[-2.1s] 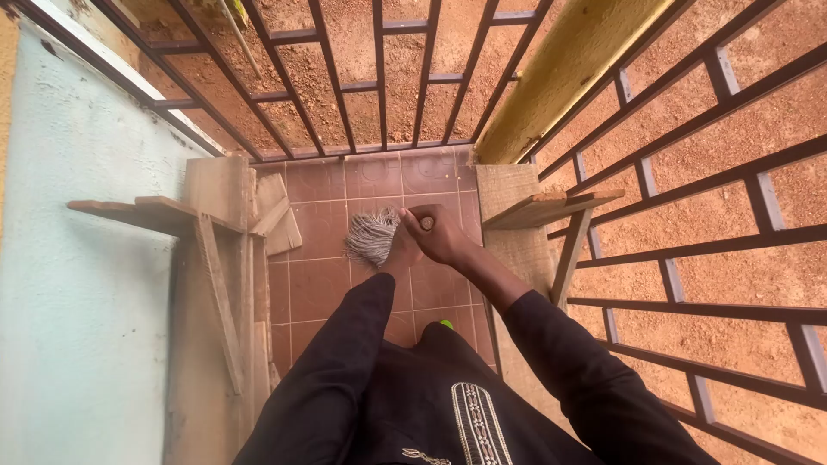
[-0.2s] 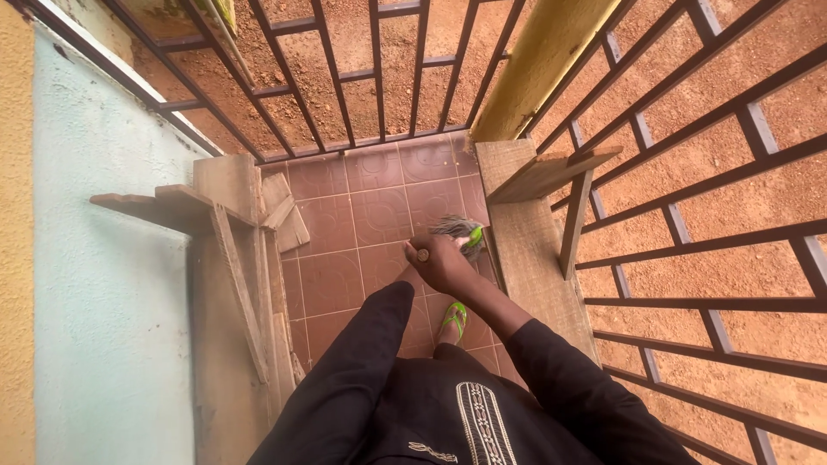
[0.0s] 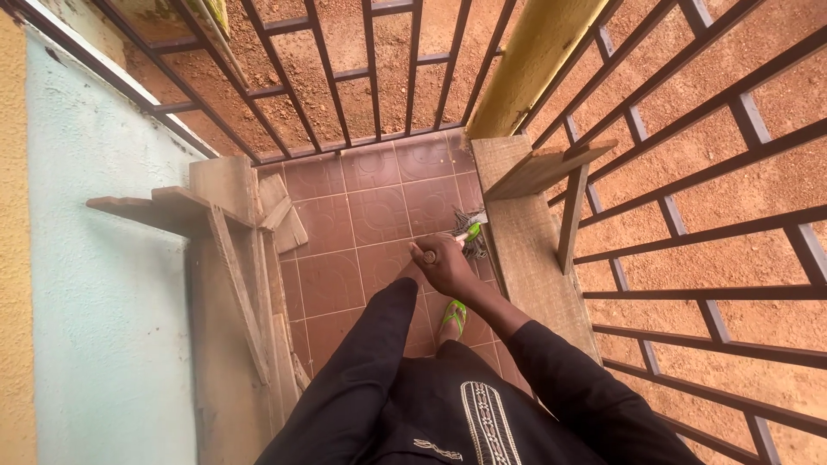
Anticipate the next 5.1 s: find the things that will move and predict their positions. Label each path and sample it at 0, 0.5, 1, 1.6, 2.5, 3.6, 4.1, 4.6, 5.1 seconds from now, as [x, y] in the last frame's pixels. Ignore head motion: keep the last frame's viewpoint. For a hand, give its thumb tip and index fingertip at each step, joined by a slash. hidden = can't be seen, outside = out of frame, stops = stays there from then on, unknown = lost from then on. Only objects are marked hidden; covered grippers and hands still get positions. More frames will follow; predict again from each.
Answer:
grey string mop with green socket and wooden handle: [469, 234] [348, 260] [347, 256] [425, 215] [346, 267] [343, 283] [461, 247] [433, 257] [321, 301]
left hand: [450, 255]/[451, 251] [405, 243]/[397, 248] [402, 224]/[398, 228] [415, 217]/[416, 218] [402, 218]/[405, 224] [389, 238]/[386, 243] [437, 249]/[438, 250] [428, 252]/[420, 256] [377, 269]/[376, 275]
right hand: [409, 246]/[427, 257] [392, 226]/[397, 249] [381, 207]/[395, 228] [395, 212]/[406, 225] [369, 203]/[387, 224] [375, 212]/[387, 240] [401, 248]/[417, 259] [414, 255]/[421, 265] [366, 260]/[381, 281]

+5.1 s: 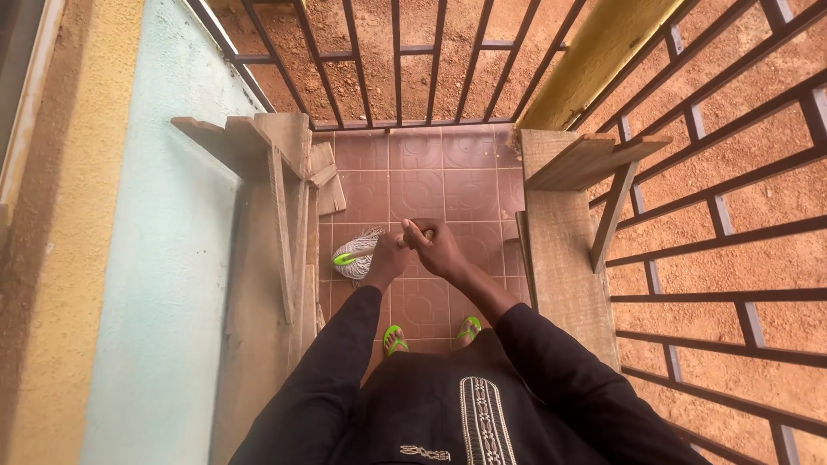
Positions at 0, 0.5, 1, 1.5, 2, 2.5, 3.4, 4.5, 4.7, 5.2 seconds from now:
grey string mop with green socket and wooden handle: [353, 257] [415, 231] [453, 226] [377, 246] [445, 241] [441, 245] [399, 291] [383, 305] [419, 304] [512, 290]
left hand: [410, 239]/[407, 245] [462, 249]/[456, 243] [454, 229]/[449, 228] [433, 213]/[425, 220] [508, 217]/[500, 217] [485, 242]/[482, 242] [458, 267]/[451, 266] [441, 278]/[436, 280] [472, 284]/[464, 282] [486, 300]/[481, 300]
right hand: [405, 221]/[415, 245] [434, 221]/[441, 237] [432, 208]/[441, 224] [431, 192]/[428, 218] [500, 191]/[501, 220] [495, 214]/[498, 238] [450, 249]/[450, 274] [436, 271]/[443, 299] [461, 281]/[468, 305] [487, 314]/[496, 330]

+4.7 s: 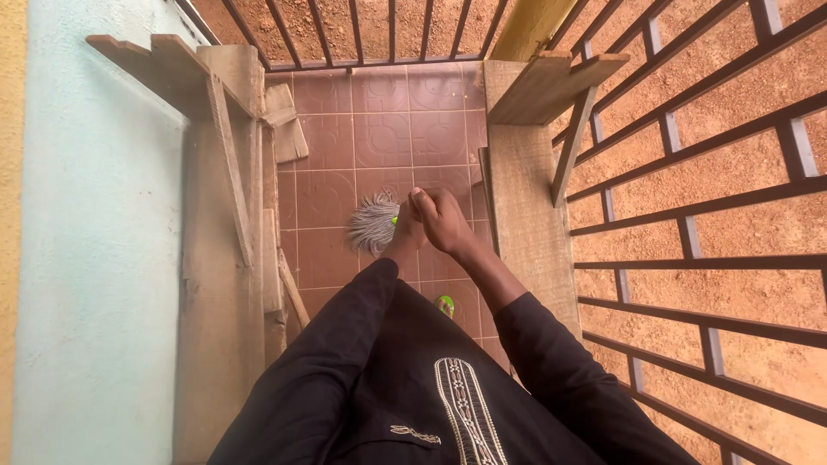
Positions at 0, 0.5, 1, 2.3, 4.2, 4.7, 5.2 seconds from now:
grey string mop with green socket and wooden handle: [379, 223] [475, 210] [377, 268] [298, 252] [464, 262] [359, 266] [302, 272]
left hand: [436, 207]/[428, 207] [453, 228]/[448, 229] [440, 235]/[436, 238] [367, 230]/[366, 231] [449, 277]/[445, 273] [402, 269]/[394, 267] [371, 253]/[369, 250]
right hand: [415, 188]/[425, 215] [443, 222]/[453, 240] [456, 214]/[462, 241] [372, 203]/[376, 233] [413, 282]/[433, 295] [389, 267]/[401, 289] [338, 238]/[350, 266]

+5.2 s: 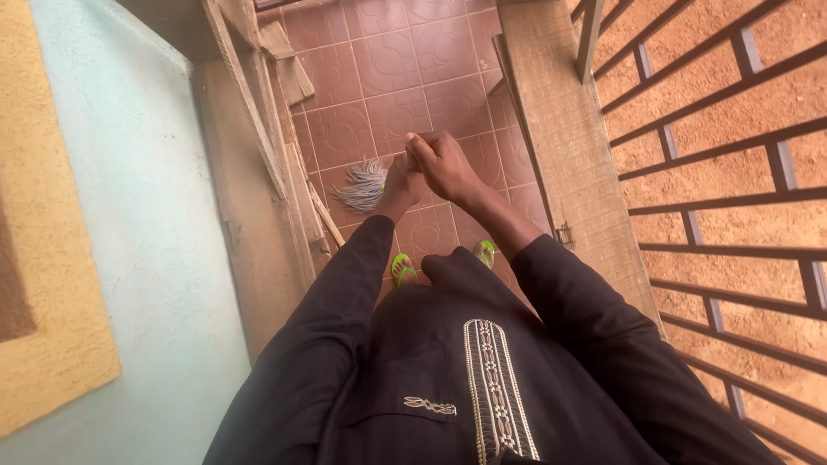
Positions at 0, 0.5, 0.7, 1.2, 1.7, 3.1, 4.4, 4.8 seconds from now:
grey string mop with green socket and wooden handle: [367, 186] [465, 136] [444, 185] [390, 194] [523, 175] [512, 175] [482, 187] [508, 184]
left hand: [426, 164]/[423, 162] [463, 170]/[461, 163] [449, 164]/[444, 158] [449, 173]/[443, 178] [501, 195]/[495, 194] [483, 191]/[477, 192] [473, 197]/[469, 201] [475, 201]/[472, 197]
right hand: [409, 133]/[423, 164] [435, 147]/[447, 165] [432, 139]/[447, 163] [449, 143]/[463, 176] [483, 192]/[502, 204] [448, 193]/[463, 213] [447, 189]/[462, 210] [463, 185]/[476, 203]

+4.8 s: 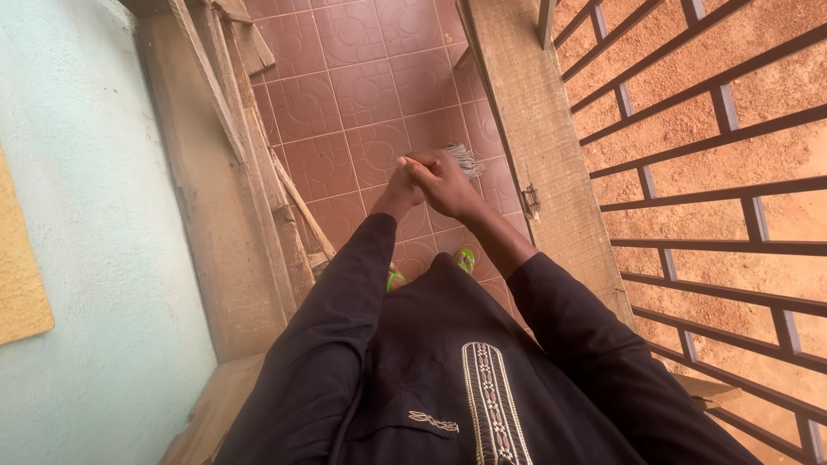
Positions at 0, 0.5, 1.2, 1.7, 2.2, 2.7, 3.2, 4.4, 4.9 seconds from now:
grey string mop with green socket and wooden handle: [459, 161] [356, 206] [490, 202] [390, 236] [381, 250] [464, 220] [356, 248] [386, 240] [426, 236]
left hand: [432, 181]/[429, 177] [407, 190]/[405, 193] [468, 214]/[469, 216] [423, 238]/[416, 236] [431, 239]/[422, 238] [458, 244]/[453, 231] [398, 257]/[388, 254] [438, 247]/[435, 250] [460, 250]/[449, 255]
right hand: [402, 161]/[418, 180] [405, 175]/[419, 198] [450, 232]/[465, 238] [419, 242]/[435, 254] [416, 241]/[430, 258] [433, 257]/[444, 262] [373, 304]/[393, 294] [419, 258]/[431, 274] [425, 301]/[444, 303]

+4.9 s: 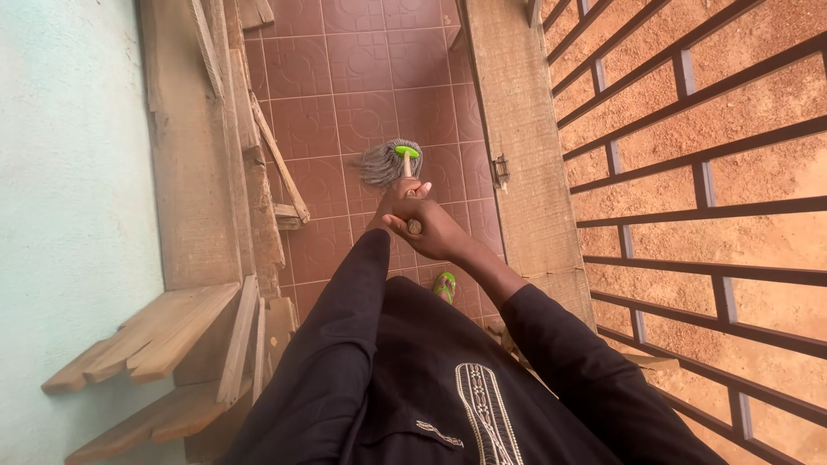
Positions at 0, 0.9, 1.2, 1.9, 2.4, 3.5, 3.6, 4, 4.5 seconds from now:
grey string mop with green socket and wooden handle: [399, 160] [463, 211] [455, 218] [392, 244] [353, 267] [371, 268] [350, 274] [344, 292] [438, 266]
left hand: [435, 189]/[424, 195] [490, 218]/[477, 227] [482, 222]/[475, 221] [440, 230]/[433, 234] [405, 262]/[404, 257] [427, 262]/[424, 260] [412, 261]/[409, 260] [398, 245]/[398, 247] [453, 274]/[453, 262]
right hand: [387, 217]/[408, 225] [475, 243]/[486, 250] [486, 230]/[488, 241] [424, 249]/[426, 252] [395, 272]/[398, 286] [432, 271]/[434, 294] [423, 272]/[421, 295] [391, 281]/[400, 272] [432, 314]/[446, 318]

